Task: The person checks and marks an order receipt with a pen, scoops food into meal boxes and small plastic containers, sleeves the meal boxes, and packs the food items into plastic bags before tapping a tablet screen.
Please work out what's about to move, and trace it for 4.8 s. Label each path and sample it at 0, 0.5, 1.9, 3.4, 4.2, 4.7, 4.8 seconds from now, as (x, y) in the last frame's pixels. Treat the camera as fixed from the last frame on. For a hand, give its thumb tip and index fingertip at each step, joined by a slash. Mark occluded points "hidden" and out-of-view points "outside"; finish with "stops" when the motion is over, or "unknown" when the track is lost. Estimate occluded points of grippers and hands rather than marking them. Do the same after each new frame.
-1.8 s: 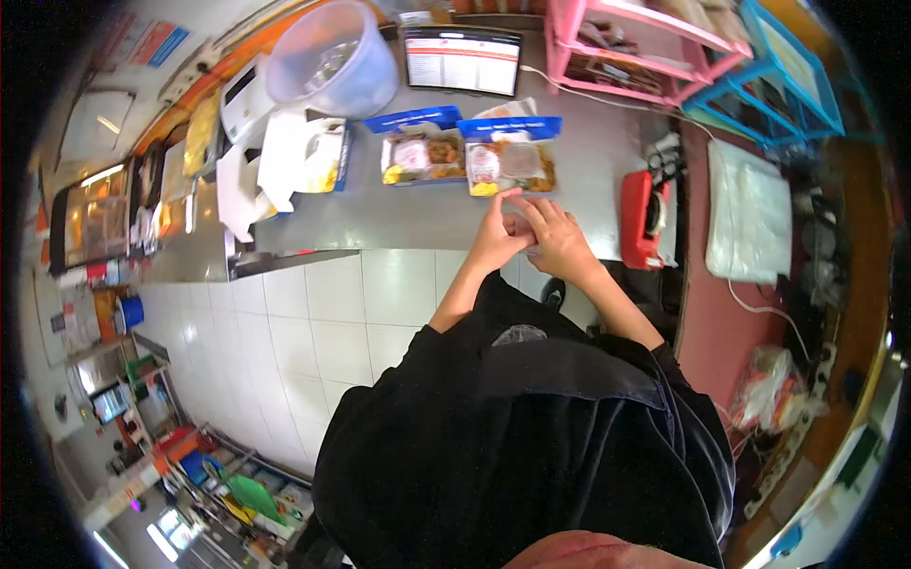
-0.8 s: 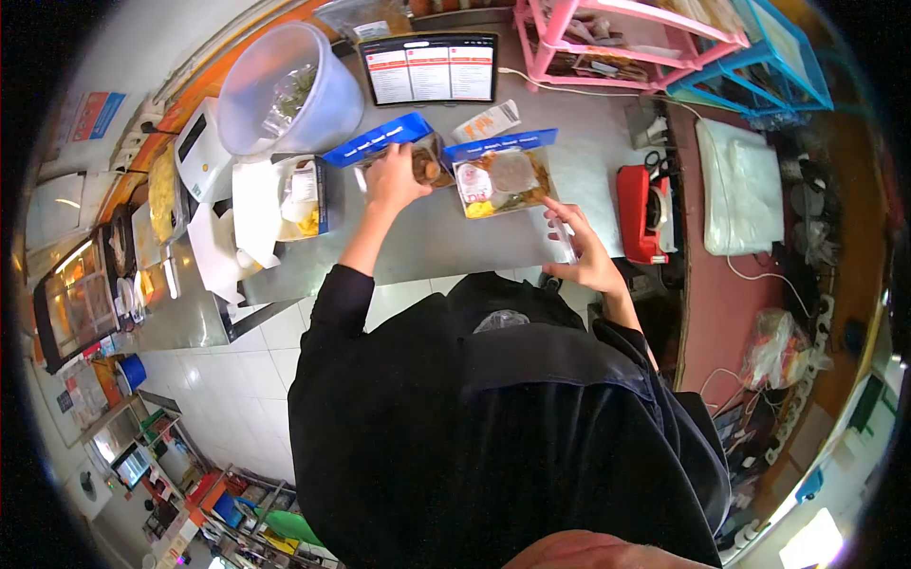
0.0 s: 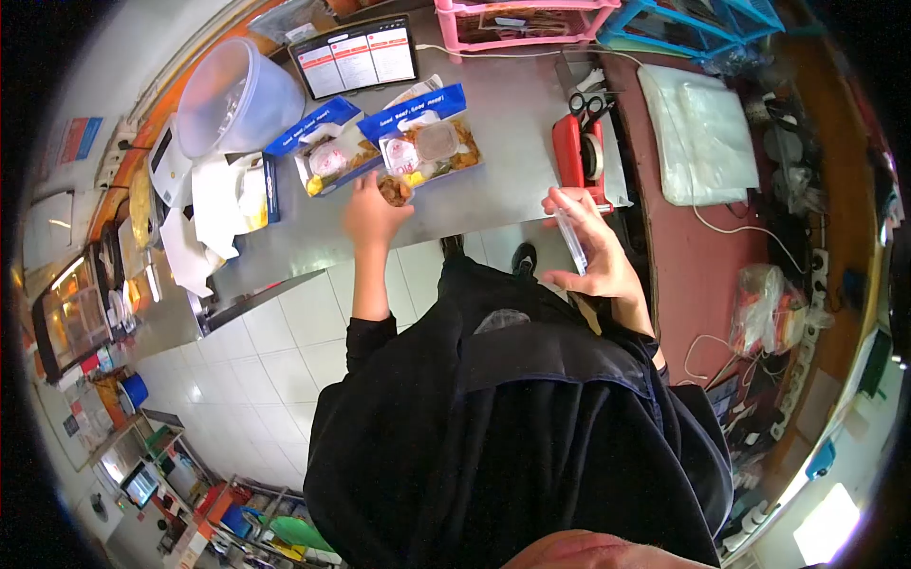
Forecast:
small plastic container of food: (393, 189) (490, 207) (584, 244) (608, 246) (598, 266) (343, 191) (320, 160)
clear plastic container lid: (571, 242) (522, 207) (582, 239) (606, 241) (597, 264) (344, 189) (322, 158)
left hand: (410, 208)/(377, 171) (492, 227)/(480, 180) (581, 234)/(573, 223) (600, 230)/(595, 224) (585, 238)/(586, 241) (320, 195)/(308, 199) (309, 184)/(296, 184)
right hand: (550, 281)/(549, 191) (516, 238)/(514, 182) (592, 187)/(591, 192) (619, 255)/(603, 245) (597, 275)/(601, 256) (350, 194)/(361, 164) (330, 172)/(329, 145)

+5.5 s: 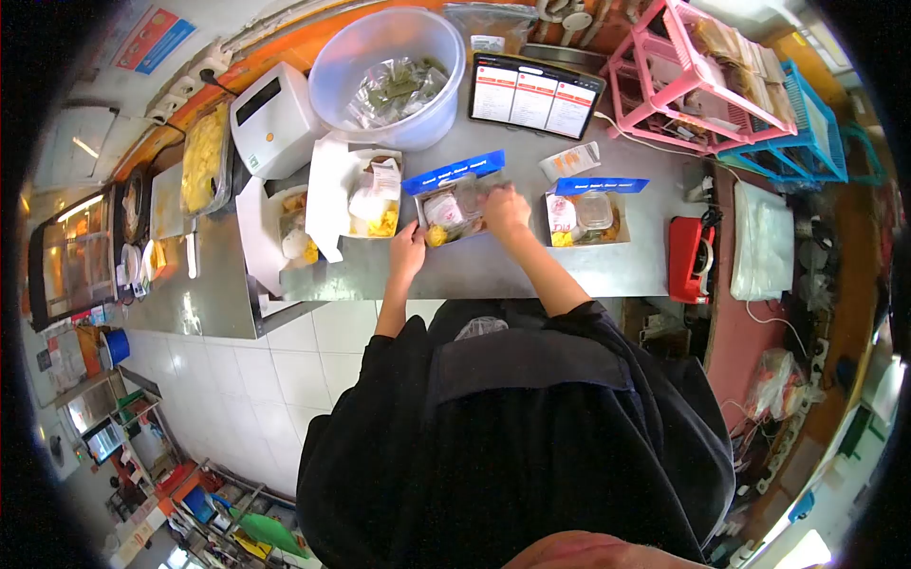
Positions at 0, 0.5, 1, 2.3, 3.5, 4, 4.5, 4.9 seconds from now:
blue printed meal box: (458, 205) (453, 182) (470, 215) (474, 222) (548, 231) (588, 197) (606, 212) (490, 206)
left hand: (422, 227)/(415, 218) (430, 176)/(392, 155) (418, 230)/(424, 211) (440, 212)/(427, 194) (515, 247)/(526, 238) (565, 216)/(586, 210) (577, 244)/(599, 235) (475, 234)/(474, 216)
right hand: (482, 196)/(499, 195) (484, 164)/(506, 129) (525, 214)/(510, 194) (509, 225)/(520, 200) (699, 278)/(699, 286) (697, 311)/(699, 316) (635, 259)/(661, 266) (625, 218)/(649, 199)

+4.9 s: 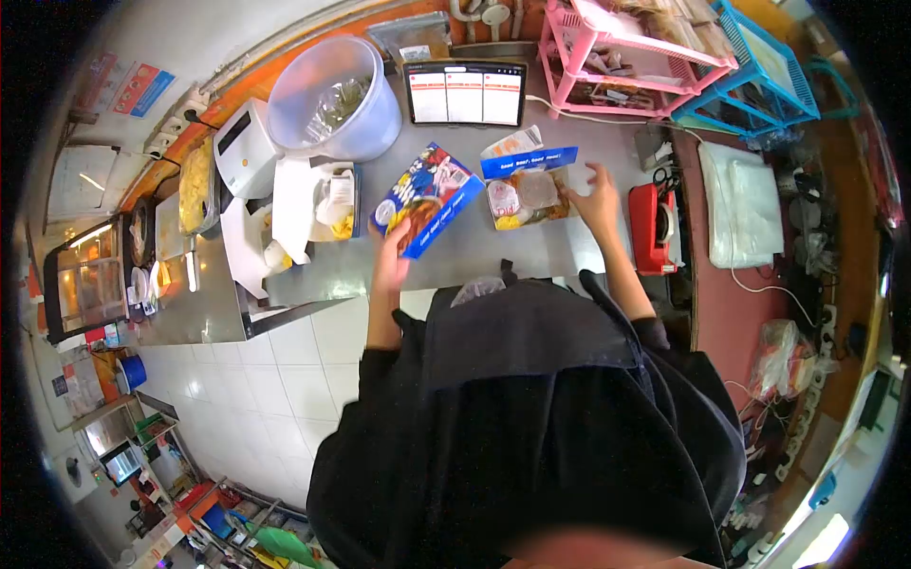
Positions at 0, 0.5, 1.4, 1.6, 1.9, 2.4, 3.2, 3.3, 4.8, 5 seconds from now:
blue printed meal box: (528, 191) (532, 195) (527, 214) (525, 213) (529, 210) (567, 240) (608, 205) (608, 208) (579, 216) (579, 216)
paper order receipt: (512, 142) (512, 142) (512, 142) (512, 142) (512, 142) (512, 142) (512, 142) (512, 142) (585, 230) (592, 230)
left hand: (407, 222)/(411, 208) (484, 196)/(440, 165) (484, 219)/(497, 210) (485, 229)/(490, 212) (513, 218)/(494, 202) (544, 233)/(559, 237) (584, 216)/(604, 216) (585, 216)/(610, 214) (584, 234)/(585, 219) (594, 235)/(594, 213)
right hand: (561, 190)/(585, 167) (545, 172)/(574, 156) (582, 214)/(569, 202) (579, 227)/(574, 204) (567, 221)/(570, 215) (660, 249)/(660, 255) (647, 248)/(651, 250) (629, 234)/(637, 241) (666, 296)/(661, 295) (662, 284)/(657, 290)

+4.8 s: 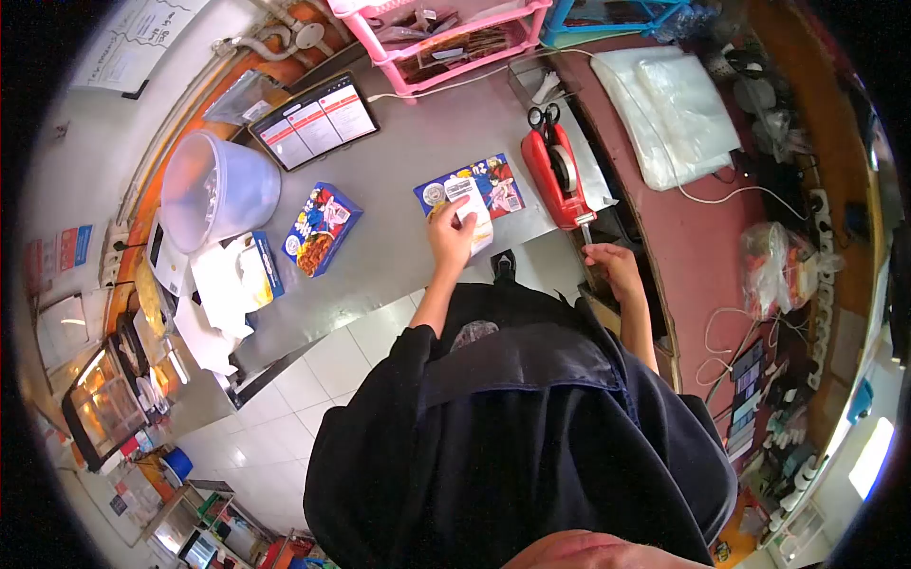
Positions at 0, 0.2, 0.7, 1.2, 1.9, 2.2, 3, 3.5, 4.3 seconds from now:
blue printed meal box: (320, 229) (320, 229) (320, 229) (320, 229) (320, 229) (320, 229) (325, 221) (417, 213) hidden
blue printed meal box: (470, 193) (470, 193) (470, 193) (470, 193) (470, 193) (470, 193) (427, 177) (403, 194) (403, 194)
paper order receipt: (471, 212) (475, 211) (468, 201) (473, 208) (468, 204) (461, 198) (423, 181) (404, 190) (404, 190)
left hand: (470, 217)/(466, 201) (479, 214)/(470, 192) (467, 193)/(450, 167) (477, 215)/(425, 171) (478, 213)/(424, 171) (311, 231)/(272, 258) (303, 239)/(294, 233) (328, 218)/(333, 207) (609, 50)/(605, 24)
right hand: (591, 251)/(586, 252) (586, 238)/(584, 244) (582, 249)/(592, 252) (456, 205)/(463, 200) (503, 189)/(520, 172) (485, 241)/(450, 173) (436, 213)/(390, 148) (532, 112)/(535, 64) (729, 86)/(734, 80)

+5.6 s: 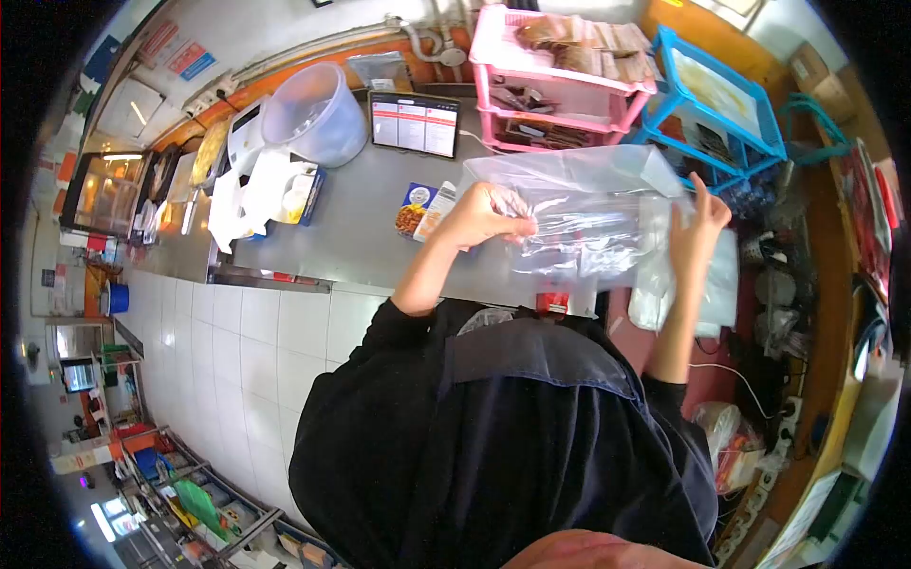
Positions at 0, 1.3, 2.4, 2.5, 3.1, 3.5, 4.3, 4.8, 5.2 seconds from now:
blue printed meal box: (431, 213) (431, 213) (434, 209) (436, 207) (447, 211) (322, 180) (355, 193) (338, 188) (321, 183)
paper order receipt: (436, 213) (436, 213) (432, 205) (433, 204) (444, 209) (318, 178) (353, 191) (338, 186) (321, 182)
clear plastic bag: (576, 216) (290, 221) (350, 203) stops
left hand: (536, 229)/(532, 223) (252, 202)/(249, 193) (392, 194)/(393, 179) (402, 201)/(401, 182) (422, 197)/(423, 196) (298, 192)/(314, 193) (335, 190)/(320, 175) (327, 189)/(306, 170) (291, 202)/(274, 187)
right hand: (678, 205)/(696, 176) (322, 233)/(308, 201) (476, 218)/(485, 227) (473, 216)/(481, 226) (479, 211)/(480, 216) (339, 157)/(363, 155) (393, 176)/(397, 168) (395, 175)/(378, 156) (394, 196)/(370, 177)

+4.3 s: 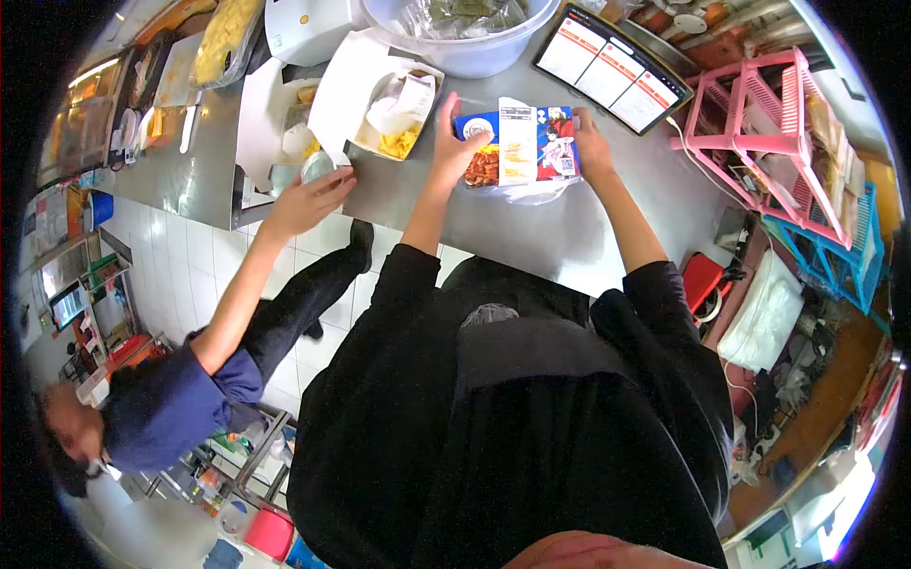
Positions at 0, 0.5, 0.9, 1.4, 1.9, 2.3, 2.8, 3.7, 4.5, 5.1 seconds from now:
blue printed meal box: (518, 145) (517, 148) (520, 153) (525, 171) (526, 196) (611, 231) (658, 262) (628, 243) stops
paper order receipt: (518, 142) (518, 145) (522, 151) (525, 170) (527, 199) (617, 238) (668, 265) (637, 248) stops
clear plastic bag: (530, 188) (530, 188) (530, 188) (520, 177) (526, 205) (634, 240) (669, 285) (641, 266) stops
left hand: (490, 133)/(454, 95) (489, 136)/(452, 93) (443, 162)/(418, 133) (408, 157)/(396, 137) (409, 149)/(390, 79) (588, 232)/(574, 104) (643, 310)/(655, 209) (647, 318)/(653, 212) (751, 250)/(738, 182) (675, 216)/(603, 155)
right hand: (567, 131)/(570, 119) (593, 149)/(578, 112) (601, 193)/(579, 154) (617, 187)/(614, 160) (655, 165)/(652, 130) (763, 296)/(766, 243) (725, 340)/(749, 325) (648, 358)/(692, 317) (799, 402)/(798, 403) (792, 382)/(790, 385)

